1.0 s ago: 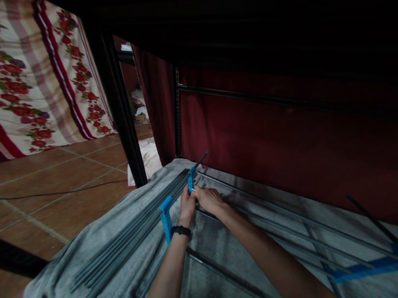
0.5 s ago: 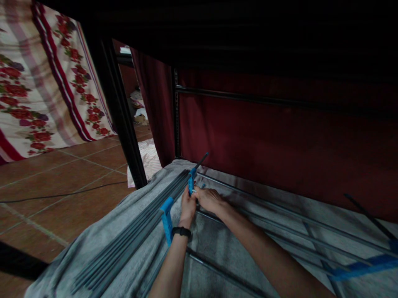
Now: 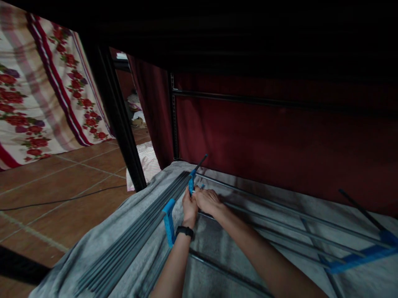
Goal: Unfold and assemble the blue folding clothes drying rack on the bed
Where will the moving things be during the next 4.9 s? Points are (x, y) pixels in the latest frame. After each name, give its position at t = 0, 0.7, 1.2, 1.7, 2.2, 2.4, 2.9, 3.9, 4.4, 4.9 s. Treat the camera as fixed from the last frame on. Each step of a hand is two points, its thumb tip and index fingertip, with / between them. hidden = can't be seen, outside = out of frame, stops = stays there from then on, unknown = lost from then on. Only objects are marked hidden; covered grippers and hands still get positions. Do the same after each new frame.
blue and gray drying rack frame: (255, 236) (251, 237) (254, 239) (253, 238) (256, 240) (265, 249) (261, 248) (251, 235) (253, 238) (255, 241)
gray metal rod: (264, 219) (256, 211) (258, 212) (256, 211) (260, 213) (267, 218) (267, 218) (260, 214) stops
left hand: (195, 194)/(194, 185) (197, 192)/(193, 186) (195, 186)/(194, 187) (195, 186)/(194, 189) (196, 192)/(192, 187) (199, 203)/(196, 192) (191, 183)/(189, 175) (188, 182)/(186, 179) unknown
right hand: (195, 194)/(196, 193) (232, 216)/(225, 198) (227, 209)/(225, 200) (224, 203)/(224, 202) (230, 212)/(223, 201) (241, 212)/(232, 199) (240, 198)/(236, 191) (239, 196)/(236, 194) (238, 196)/(242, 194) (238, 198)/(242, 197)

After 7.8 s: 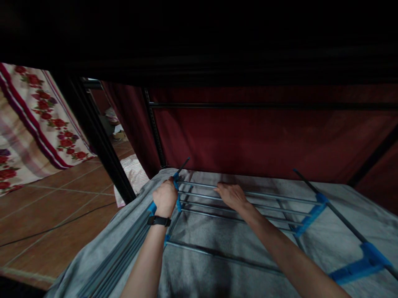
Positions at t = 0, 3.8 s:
blue and gray drying rack frame: (233, 222) (238, 232)
left hand: (171, 184)/(170, 185) (180, 187)/(177, 177)
right hand: (215, 190)/(219, 191) (312, 185)/(315, 179)

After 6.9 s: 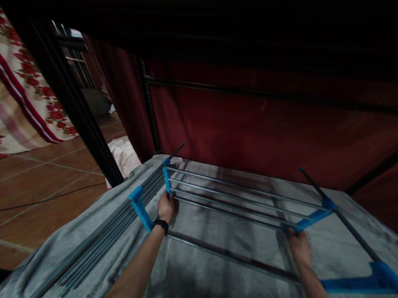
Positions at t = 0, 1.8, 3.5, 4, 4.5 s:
left hand: (171, 196)/(172, 194) (181, 211)/(182, 205) unknown
right hand: (291, 228)/(289, 228) (269, 249)/(268, 235) (256, 286)/(255, 272) (256, 286)/(252, 272) (256, 287)/(252, 269)

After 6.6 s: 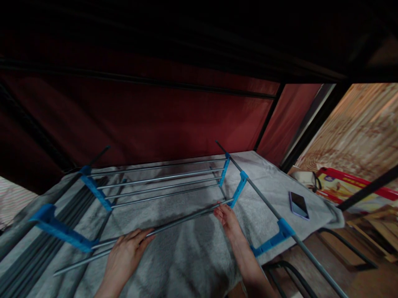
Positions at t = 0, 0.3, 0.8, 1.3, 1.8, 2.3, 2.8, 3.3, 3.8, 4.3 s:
blue and gray drying rack frame: (177, 200) (177, 200) (174, 200) (171, 200) (176, 201) (172, 203) (172, 203) (172, 203) (171, 204) (168, 203)
gray metal rod: (159, 230) (160, 226) (159, 225) (157, 223) (167, 221) (171, 221) (172, 220) (176, 217) (170, 220) (170, 221)
left hand: (151, 236)/(154, 232) (153, 231)/(155, 228) (154, 226)/(158, 222) (155, 225)/(159, 222) (158, 225)/(160, 223) (158, 230)/(160, 225) (131, 236)/(135, 231) (48, 237)/(82, 240) (47, 240)/(81, 242) (49, 240)/(84, 237)
right hand: (220, 204)/(220, 205) (227, 208)/(226, 207) (236, 206)/(235, 197) (235, 206)/(236, 197) (236, 208)/(238, 200) (214, 223)/(212, 212) (187, 220)/(173, 219) (190, 219)/(175, 218) (128, 242)/(115, 237) (89, 249)/(82, 242)

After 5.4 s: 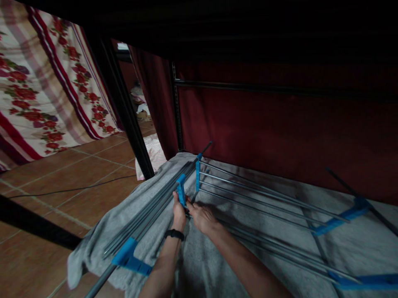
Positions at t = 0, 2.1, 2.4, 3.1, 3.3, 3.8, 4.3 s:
blue and gray drying rack frame: (250, 215) (260, 215) (256, 211) stops
gray metal rod: (261, 186) (261, 186) (258, 181) (260, 174) stops
left hand: (174, 192)/(186, 200) (249, 200)/(253, 191) (276, 196)/(283, 190) (279, 185)/(284, 184) (278, 186)/(283, 186) (277, 185)/(281, 184) (278, 186)/(279, 184)
right hand: (193, 212)/(185, 203) (334, 164)/(324, 163) (364, 188)/(356, 193) unknown

